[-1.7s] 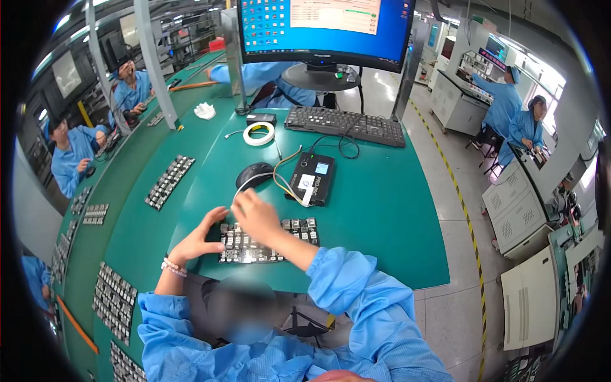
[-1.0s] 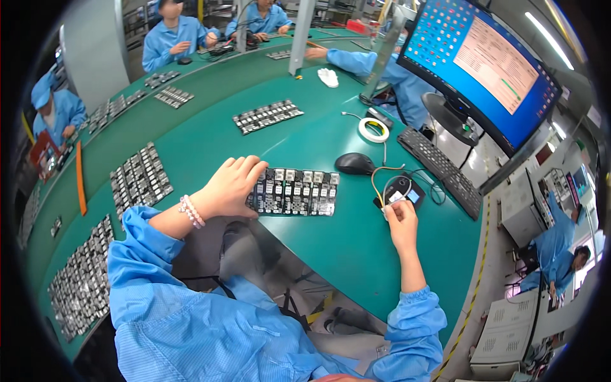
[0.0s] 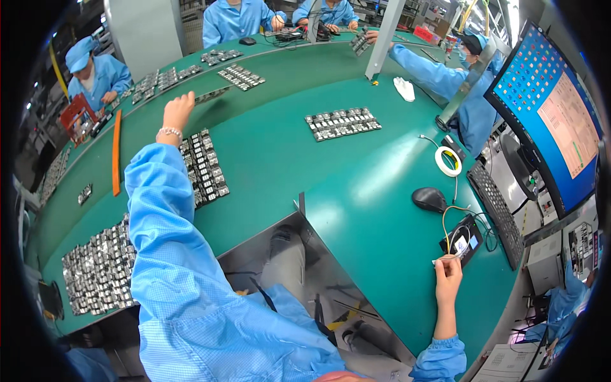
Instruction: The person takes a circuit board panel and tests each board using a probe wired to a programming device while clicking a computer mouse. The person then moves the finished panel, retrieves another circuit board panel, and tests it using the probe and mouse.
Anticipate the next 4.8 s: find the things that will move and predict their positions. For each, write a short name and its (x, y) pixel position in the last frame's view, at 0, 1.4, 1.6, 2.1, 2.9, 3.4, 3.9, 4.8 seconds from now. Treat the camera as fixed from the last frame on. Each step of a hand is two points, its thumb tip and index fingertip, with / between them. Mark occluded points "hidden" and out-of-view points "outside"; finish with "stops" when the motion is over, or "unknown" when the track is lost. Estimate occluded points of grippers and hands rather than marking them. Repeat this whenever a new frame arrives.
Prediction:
black circuit board panel: (209, 95) (229, 108) stops
black circuit board panel: (343, 123) (341, 118) (330, 105) (388, 266) (398, 276) stops
wired test probe: (435, 263) (430, 261) (428, 259) (438, 269) (432, 282) stops
left hand: (186, 104)/(189, 97) (315, 138)/(318, 102) (293, 125)/(312, 87) (339, 265)/(375, 232) (427, 210)/(438, 188) (421, 209)/(436, 193) stops
right hand: (438, 261)/(438, 264) (431, 261)/(433, 262) (429, 260)/(432, 261) (440, 269)/(442, 271) (433, 282)/(436, 283) (431, 284)/(433, 284) stops

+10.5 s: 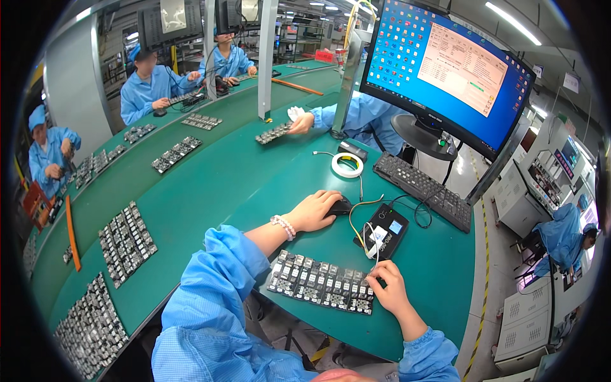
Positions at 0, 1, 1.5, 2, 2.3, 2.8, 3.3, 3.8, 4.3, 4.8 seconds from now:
wired test probe: (369, 275) (369, 274) (369, 275) (369, 275) (369, 275) (364, 274) (363, 278) (350, 269) (346, 272) (345, 270)
right hand: (368, 279)/(374, 278) (368, 278)/(373, 278) (369, 280)/(374, 279) (368, 279)/(374, 277) (369, 279)/(374, 278) (364, 277)/(368, 276) (362, 282)/(368, 279) (353, 271)/(356, 269) (347, 274)/(351, 273) (346, 273)/(350, 273)

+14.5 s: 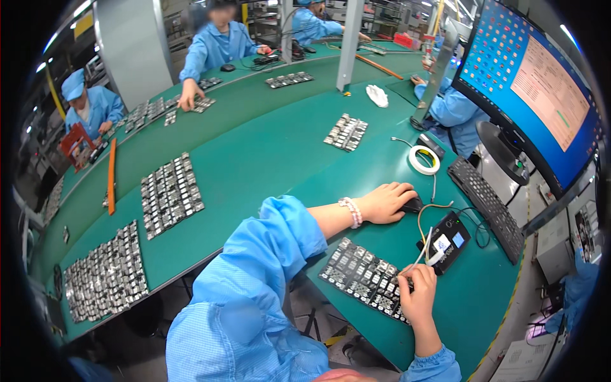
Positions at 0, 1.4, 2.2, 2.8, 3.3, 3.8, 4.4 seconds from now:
wired test probe: (400, 274) (404, 275) (393, 274) (404, 270) (380, 260) (381, 258) (374, 258)
right hand: (400, 278)/(404, 280) (406, 278)/(409, 279) (391, 278)/(396, 278) (403, 273)/(406, 273) (380, 263)/(386, 264) (381, 262)/(387, 263) (372, 263)/(377, 263)

